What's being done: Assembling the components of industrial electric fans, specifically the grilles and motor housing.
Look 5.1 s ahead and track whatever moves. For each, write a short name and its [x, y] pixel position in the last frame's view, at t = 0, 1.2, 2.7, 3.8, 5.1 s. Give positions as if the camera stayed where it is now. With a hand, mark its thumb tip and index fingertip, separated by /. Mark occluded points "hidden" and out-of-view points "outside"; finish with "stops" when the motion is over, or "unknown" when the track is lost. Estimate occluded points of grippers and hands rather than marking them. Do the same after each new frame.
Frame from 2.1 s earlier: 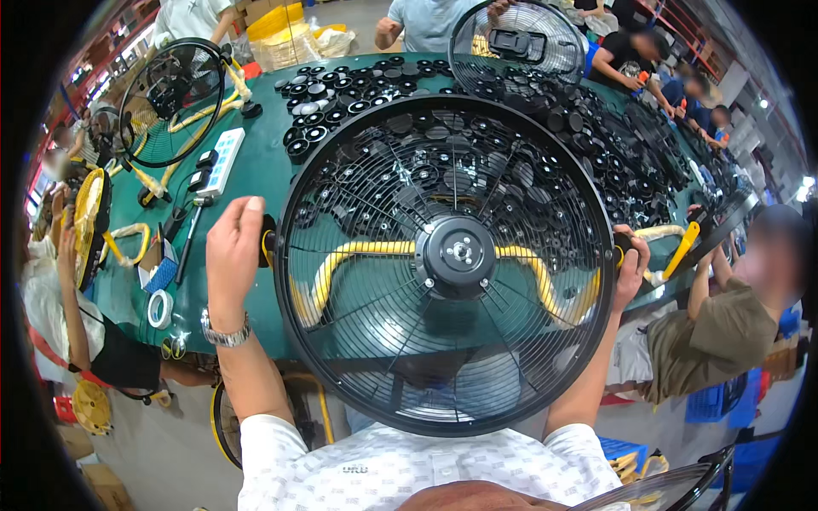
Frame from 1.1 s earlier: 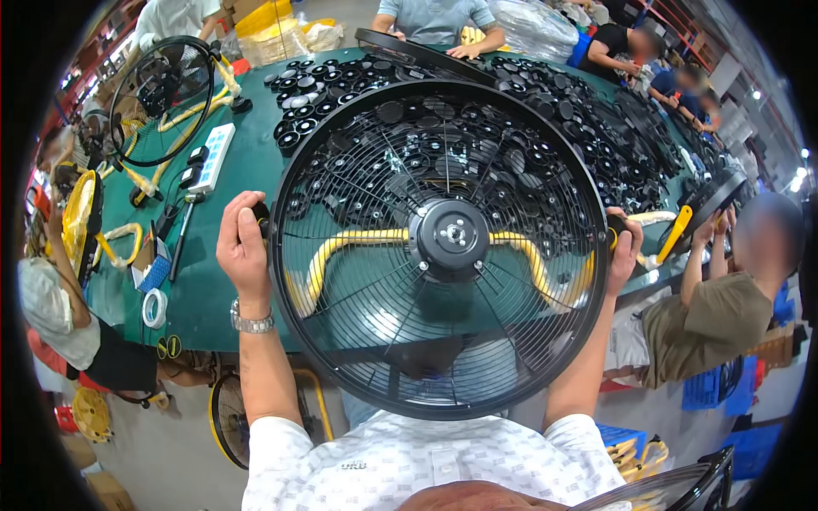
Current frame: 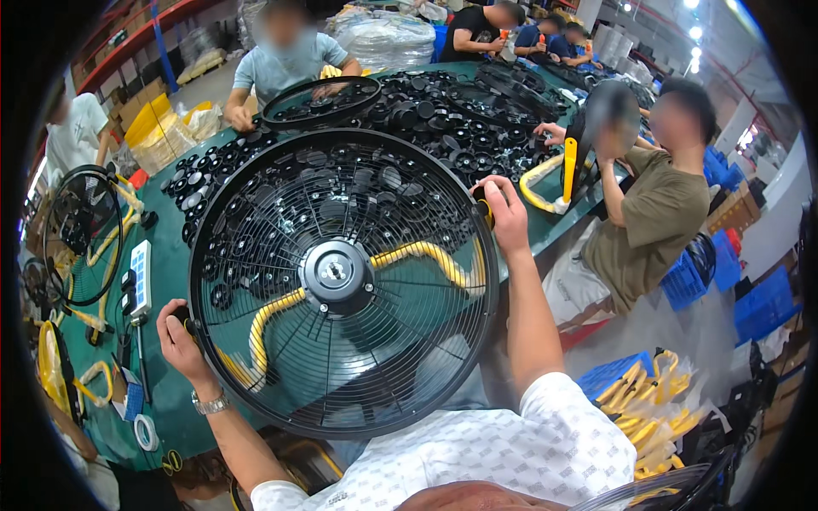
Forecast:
left hand: [169, 317]/[175, 302] [171, 318]/[176, 301] [168, 322]/[174, 305] [156, 312]/[164, 293] [182, 302]/[186, 304]
right hand: [490, 188]/[481, 185] [478, 178]/[475, 182] [473, 181]/[473, 187] [472, 182]/[467, 178] [500, 191]/[486, 180]

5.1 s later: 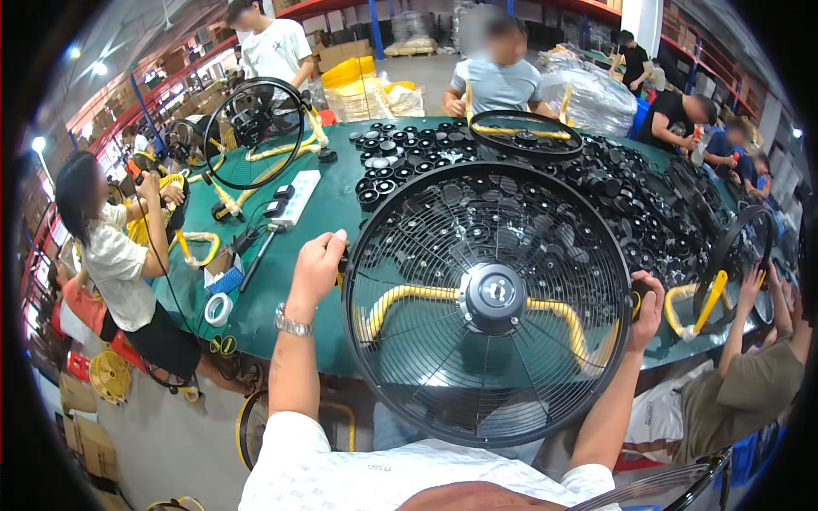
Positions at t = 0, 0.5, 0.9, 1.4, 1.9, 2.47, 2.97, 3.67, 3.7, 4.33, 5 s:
left hand: [342, 240]/[343, 243] [323, 235]/[325, 246] [313, 245]/[325, 231] [319, 248]/[326, 232] [327, 243]/[331, 240] [319, 238]/[326, 238] [319, 229]/[336, 234] [321, 239]/[337, 239] [319, 242]/[334, 240] [322, 247]/[336, 244] [319, 250]/[334, 241]

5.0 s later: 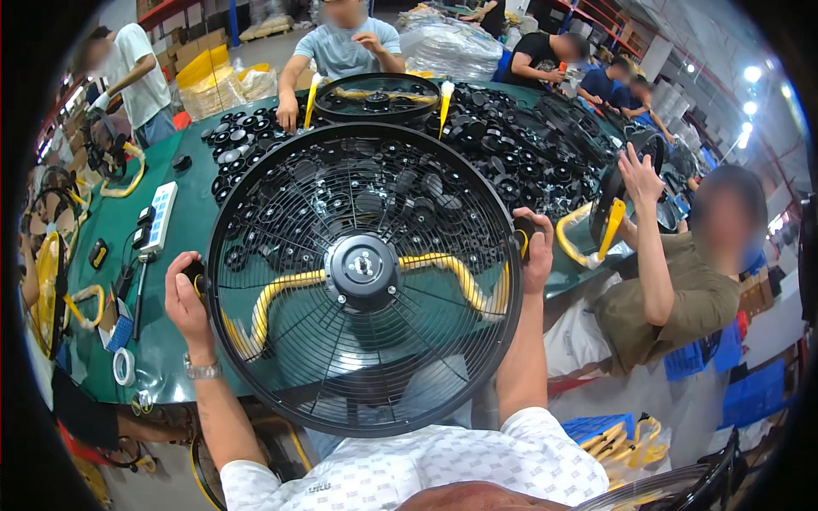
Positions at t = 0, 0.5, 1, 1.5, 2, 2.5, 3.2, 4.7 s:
left hand: [179, 273]/[192, 258] [183, 278]/[191, 258] [187, 272]/[193, 258] [190, 259]/[197, 257] [197, 255]/[204, 256] [181, 257]/[195, 252] [178, 262]/[177, 246] [174, 259]/[192, 254]
right hand: [537, 238]/[534, 218] [540, 238]/[536, 218] [541, 238]/[537, 217] [550, 238]/[542, 215] [550, 236]/[541, 214] [535, 236]/[535, 217] [517, 210]/[507, 214] [529, 219]/[516, 221]

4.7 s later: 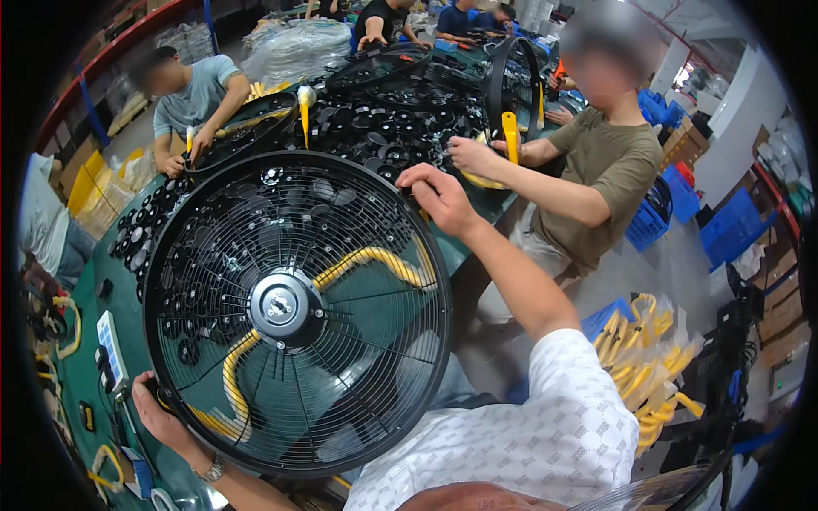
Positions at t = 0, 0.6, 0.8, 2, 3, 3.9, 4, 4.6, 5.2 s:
black fan grille with motor and yellow stand: [288, 310] [289, 308] [288, 312] [265, 282] [267, 276] [277, 268] [268, 276] [204, 356] [149, 391]
left hand: [136, 389]/[147, 376] [139, 372]/[156, 375] [140, 394]/[146, 376] [284, 388]/[279, 381] [145, 378]/[155, 369] [145, 375]/[157, 365] [146, 367]/[160, 359] [106, 416]/[115, 402] [250, 493]/[214, 486]
right hand: [412, 178]/[403, 187] [435, 223]/[411, 223] [435, 229]/[409, 239] [435, 236]/[411, 249] [430, 160]/[414, 161] [436, 241]/[420, 236] [427, 268]/[417, 256] [388, 349]/[375, 353] [297, 475]/[303, 470]

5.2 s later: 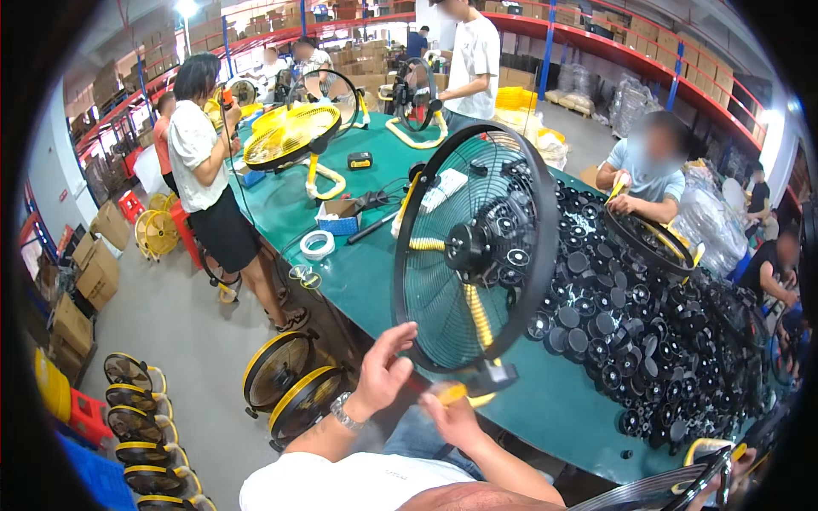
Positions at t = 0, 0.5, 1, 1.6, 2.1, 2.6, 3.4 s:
black fan grille with motor and yellow stand: [470, 252] [449, 241] [435, 205] [417, 211] [423, 216] [422, 200] [485, 163]
left hand: [411, 361]/[404, 322] [414, 362]/[408, 318] [383, 283]/[383, 276] [371, 279]/[356, 274] [374, 294]/[364, 291] [351, 246]/[350, 244] [439, 195]/[428, 194]
right hand: [427, 400]/[428, 405] [403, 402]/[403, 387] [529, 420]/[533, 414] [535, 421]/[536, 417] [537, 422]/[538, 419] [536, 423]/[536, 420] [531, 426]/[533, 422]

